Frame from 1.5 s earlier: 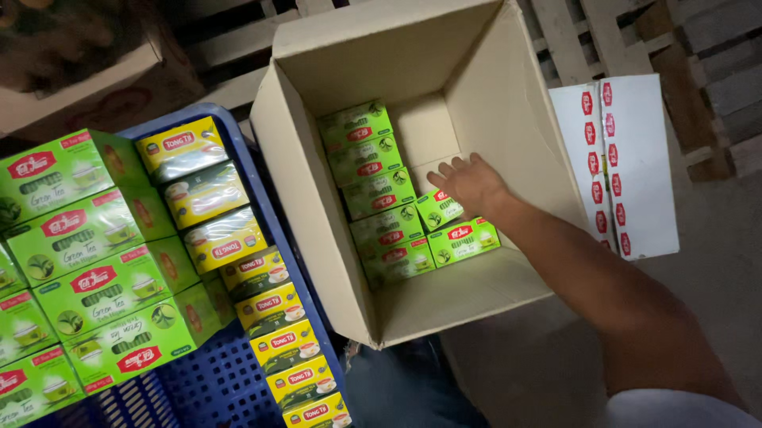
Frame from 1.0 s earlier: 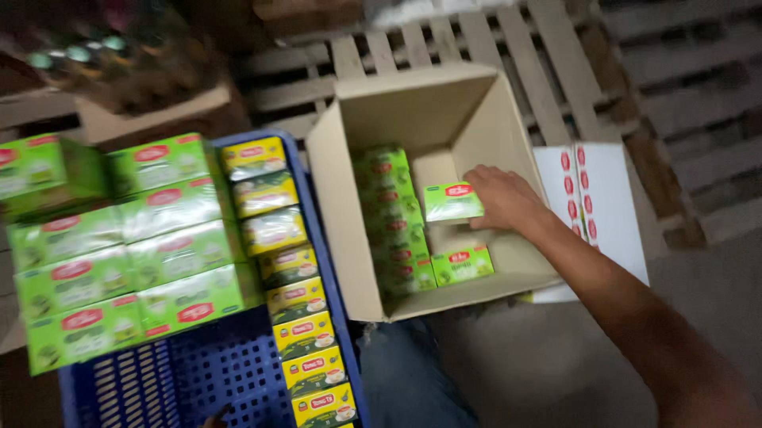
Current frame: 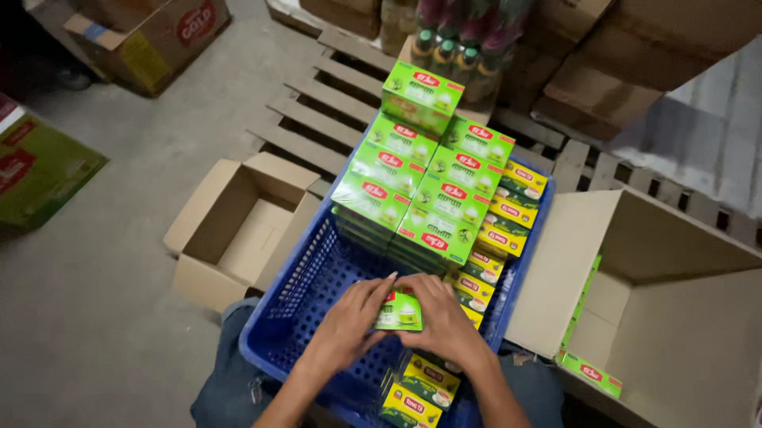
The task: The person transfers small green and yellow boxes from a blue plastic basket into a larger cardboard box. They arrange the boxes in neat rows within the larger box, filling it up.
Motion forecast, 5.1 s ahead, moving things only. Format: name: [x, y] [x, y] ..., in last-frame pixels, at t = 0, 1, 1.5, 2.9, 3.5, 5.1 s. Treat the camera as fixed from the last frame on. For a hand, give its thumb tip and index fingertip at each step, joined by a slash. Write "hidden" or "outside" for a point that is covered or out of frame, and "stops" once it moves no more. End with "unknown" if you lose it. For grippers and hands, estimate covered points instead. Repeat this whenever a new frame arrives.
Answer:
green tea box: [396, 311] [490, 122] [478, 128] [484, 133] stops
left hand: [388, 332]/[393, 275] [472, 126]/[528, 98] [479, 125]/[512, 105] [472, 140]/[485, 94] [500, 159]/[501, 74] unknown
right hand: [399, 334]/[394, 289] [498, 244]/[501, 233] [494, 245]/[498, 234] [480, 244]/[482, 234] [480, 247]/[484, 235] [597, 394]/[584, 350]

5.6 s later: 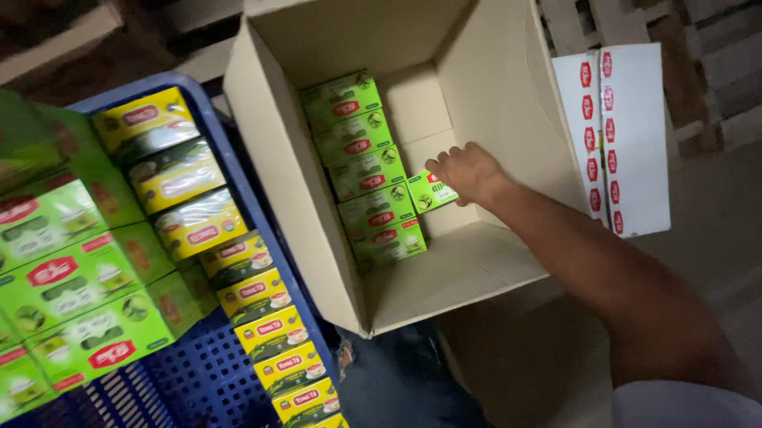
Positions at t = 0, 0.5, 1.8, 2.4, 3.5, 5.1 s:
green tea box: [433, 190] [428, 158] outside outside outside outside
right hand: [463, 201]/[437, 166] [457, 193]/[448, 127] outside outside/[177, 393] outside/[175, 395] outside

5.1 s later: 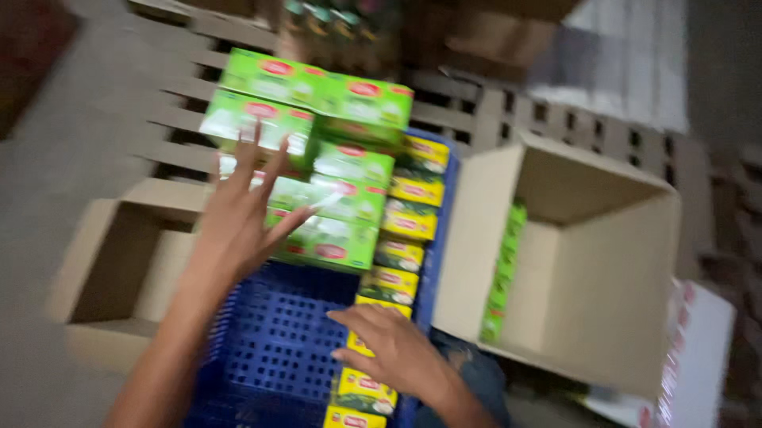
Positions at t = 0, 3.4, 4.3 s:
green tea box: hidden [536, 239] [396, 250]
left hand: [312, 213]/[290, 139] [263, 378]/[259, 340] [383, 282]/[391, 217]
right hand: [335, 355]/[329, 316] [527, 235]/[560, 225] [447, 219]/[437, 216]

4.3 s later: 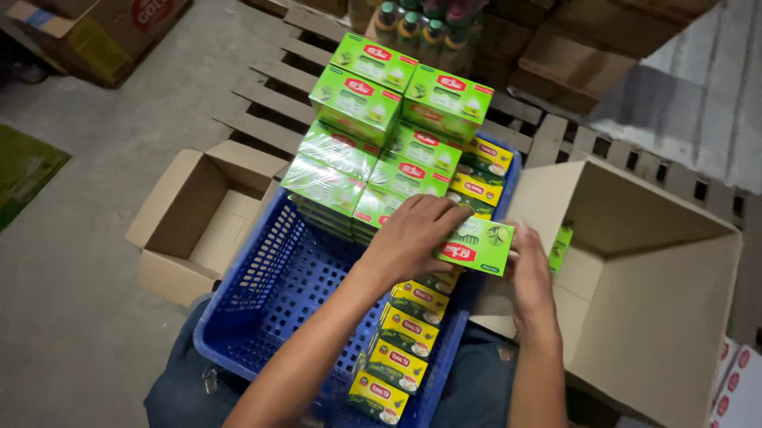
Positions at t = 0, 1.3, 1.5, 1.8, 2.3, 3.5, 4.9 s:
green tea box: [468, 243] [437, 131] [433, 132] [429, 129] [430, 127] [440, 131] [440, 131]
green tea box: hidden hidden hidden hidden hidden [531, 254] [635, 247]
left hand: [447, 271]/[472, 211] [505, 173]/[508, 111] [492, 160]/[491, 119] [479, 161]/[488, 123] [480, 163]/[503, 118] [525, 249]/[539, 227] [584, 277]/[660, 211]
right hand: [521, 227]/[507, 225] [535, 237]/[533, 236] [536, 236]/[533, 236] [534, 235]/[531, 235] [560, 246]/[549, 237] [542, 284]/[555, 256] [613, 287]/[666, 235]

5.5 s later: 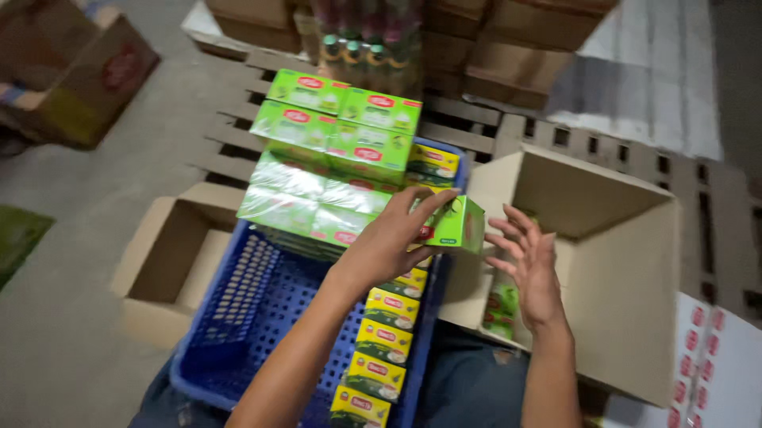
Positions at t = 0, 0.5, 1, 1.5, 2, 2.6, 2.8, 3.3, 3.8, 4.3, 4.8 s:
green tea box: [448, 222] [287, 172] [301, 168] [300, 164] [298, 161] [295, 160] [296, 160] [290, 164] stops
left hand: [435, 253]/[453, 195] [275, 189]/[311, 149] [304, 203]/[321, 149] [338, 208]/[323, 139] [339, 184]/[325, 138] [336, 181]/[325, 138] [336, 180]/[325, 138] [354, 191]/[338, 144] [485, 285]/[508, 265] [495, 283]/[510, 276] [496, 283]/[507, 278]
right hand: [534, 242]/[507, 209] [462, 235]/[460, 221] [449, 239]/[452, 223] [443, 243]/[448, 228] [437, 247]/[442, 234] [433, 252]/[439, 236] [433, 253]/[440, 237] [491, 257]/[491, 236] [568, 318]/[569, 304] [504, 303]/[514, 276] [506, 307]/[502, 283]

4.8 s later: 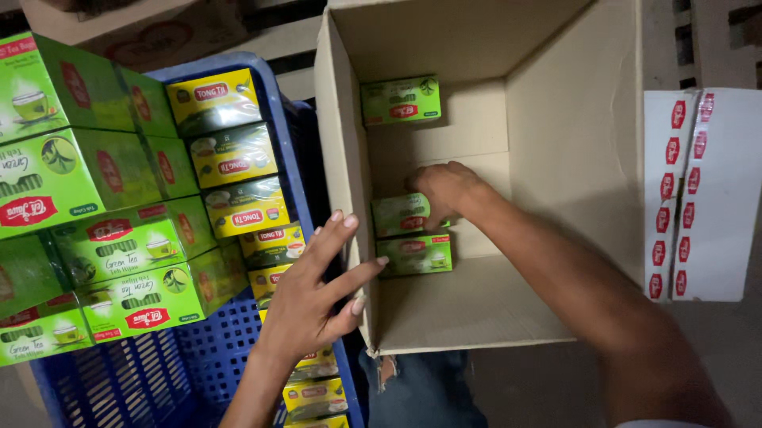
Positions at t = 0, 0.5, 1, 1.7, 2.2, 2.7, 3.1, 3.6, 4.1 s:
green tea box: [407, 214] [417, 188] [452, 183] [343, 380] outside outside outside outside outside
left hand: [361, 297]/[382, 266] [361, 298]/[381, 269] [359, 312]/[384, 273] outside/[245, 390] outside outside/[117, 420] outside [89, 312]/[21, 275] [94, 302]/[2, 245]
right hand: [430, 228]/[419, 194] [452, 205]/[436, 161] [480, 202]/[480, 151] [426, 291]/[521, 220] outside/[197, 354] outside/[179, 374] [281, 252]/[269, 244] [248, 257]/[252, 236] [219, 283]/[226, 251]

